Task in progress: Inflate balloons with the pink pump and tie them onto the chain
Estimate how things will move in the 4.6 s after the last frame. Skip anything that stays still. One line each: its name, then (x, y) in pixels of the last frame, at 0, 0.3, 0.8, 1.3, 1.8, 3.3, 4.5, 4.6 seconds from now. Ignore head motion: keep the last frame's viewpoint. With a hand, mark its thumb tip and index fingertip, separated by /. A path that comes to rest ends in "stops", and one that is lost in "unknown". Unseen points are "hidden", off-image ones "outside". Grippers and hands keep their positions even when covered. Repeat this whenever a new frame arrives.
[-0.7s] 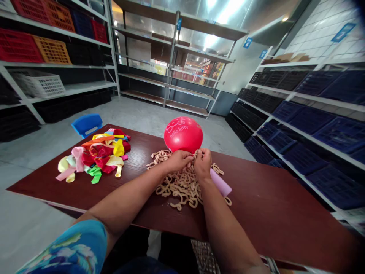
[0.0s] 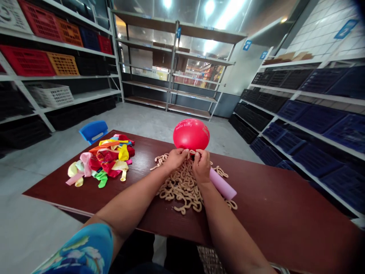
red Hello Kitty balloon: (191, 135) (189, 133) (180, 126) (176, 145) hidden hidden hidden hidden
orange balloon: (107, 145) (107, 145) (107, 145) (107, 145) hidden (171, 160) (143, 149) (143, 150)
pink balloon pump: (221, 183) (221, 183) (221, 183) (221, 183) (221, 183) (221, 183) (206, 163) (196, 157)
short beige cord piece: (190, 153) (181, 142) (177, 139) hidden hidden hidden hidden hidden
left hand: (189, 150)/(189, 158) (179, 140)/(180, 147) (178, 137)/(180, 143) (147, 137)/(149, 137) (120, 145)/(116, 145) (182, 152)/(188, 170) (155, 141)/(153, 138) (154, 142)/(152, 139)
right hand: (198, 154)/(197, 152) (197, 155)/(196, 150) (194, 156)/(193, 151) (192, 156)/(192, 153) (193, 157)/(192, 153) (192, 156)/(189, 152) (204, 167)/(207, 162) (197, 163)/(199, 154)

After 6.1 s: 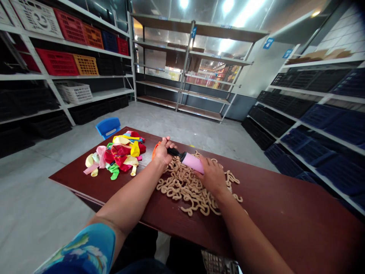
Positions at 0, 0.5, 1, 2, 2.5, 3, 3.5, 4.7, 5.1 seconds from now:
orange balloon: (156, 149) (143, 146) (145, 134) (137, 113) (150, 118) (129, 111) (152, 125) (131, 120) (151, 124)
pink balloon pump: (192, 162) (198, 161) (194, 161) (207, 159) (197, 160) (208, 159) (203, 158) (213, 159) (203, 158)
left hand: (165, 137)/(169, 139) (154, 130)/(158, 132) (160, 129)/(164, 131) (160, 121)/(164, 120) (172, 129)/(175, 126) (154, 120)/(157, 119) (174, 131)/(176, 132) (156, 126)/(159, 126) (174, 134)/(177, 134)
right hand: (196, 169)/(200, 157) (205, 170)/(209, 164) (201, 168)/(205, 163) (212, 166)/(215, 160) (203, 168)/(206, 163) (214, 166)/(216, 160) (209, 164)/(211, 157) (221, 163)/(222, 158) (210, 163)/(212, 156)

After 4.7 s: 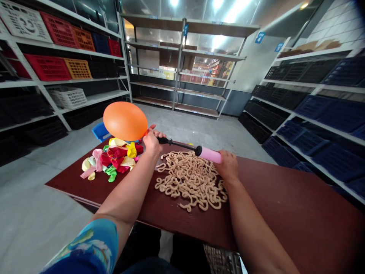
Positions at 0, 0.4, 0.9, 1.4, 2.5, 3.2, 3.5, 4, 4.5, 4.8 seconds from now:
orange balloon: (125, 121) (145, 124) (124, 118) (137, 119) (119, 120) (131, 113) (120, 118) (140, 117) (123, 123) (141, 124)
pink balloon pump: (209, 155) (200, 154) (209, 155) (197, 154) (209, 155) (201, 156) (208, 156) (198, 155) (206, 156) (196, 156)
left hand: (151, 126)/(154, 126) (169, 133)/(172, 133) (151, 126)/(154, 126) (164, 129)/(164, 133) (153, 128)/(152, 130) (162, 129)/(161, 132) (153, 128)/(152, 131) (168, 133)/(167, 135) (157, 131)/(156, 133) (169, 136)/(167, 138)
right hand: (218, 159)/(219, 154) (207, 159)/(209, 153) (216, 159)/(217, 154) (205, 160)/(207, 153) (216, 160)/(217, 154) (207, 161)/(209, 154) (217, 162)/(217, 155) (205, 162)/(207, 154) (214, 160)/(215, 155) (204, 162)/(206, 156)

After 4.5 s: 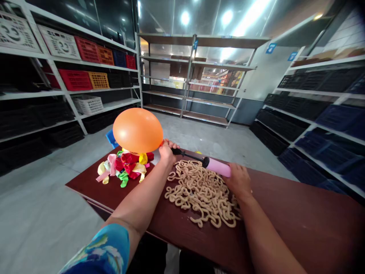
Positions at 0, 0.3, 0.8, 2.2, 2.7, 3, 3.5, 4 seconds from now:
orange balloon: (138, 131) (154, 132) (137, 129) (216, 133) (226, 139) (270, 181) (299, 168) (251, 139)
pink balloon pump: (218, 167) (208, 167) (220, 168) (225, 177) (245, 194) stops
left hand: (169, 140)/(167, 141) (180, 145)/(178, 146) (166, 139)/(164, 140) (202, 160)/(199, 164) (214, 172)/(211, 173) (207, 171)/(203, 170) (220, 171)/(218, 176) (202, 156)/(205, 157)
right hand: (226, 172)/(227, 167) (216, 173)/(217, 166) (229, 174)/(230, 168) (224, 185)/(231, 177) unknown

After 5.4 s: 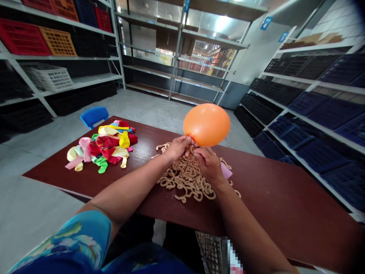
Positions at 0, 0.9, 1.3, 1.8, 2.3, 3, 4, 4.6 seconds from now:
orange balloon: (206, 125) (196, 115) (207, 120) (192, 103) (231, 121) (199, 121) (191, 123) (195, 122)
short beige cord piece: (194, 149) (186, 131) (175, 133) (189, 141) (188, 140) (187, 140) (192, 144) (191, 145)
left hand: (193, 138)/(193, 143) (188, 136)/(186, 141) (184, 135)/(180, 136) (194, 142)/(191, 142) (192, 141)/(189, 142) (188, 137)/(188, 144) (192, 143)/(191, 149) (190, 142)/(189, 148)
right hand: (197, 155)/(193, 152) (192, 117)/(192, 113) (189, 128)/(184, 135) (189, 145)/(187, 141) (195, 142)/(194, 140) (190, 146)/(188, 144) (194, 143)/(196, 146) (193, 143)/(193, 143)

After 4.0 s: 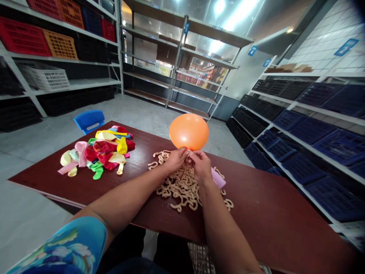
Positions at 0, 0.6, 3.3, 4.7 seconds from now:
orange balloon: (189, 132) (193, 132) (162, 119) hidden
short beige cord piece: (189, 153) (188, 153) (174, 133) hidden
left hand: (189, 152)/(188, 158) (187, 151)/(186, 156) (173, 143)/(170, 140) unknown

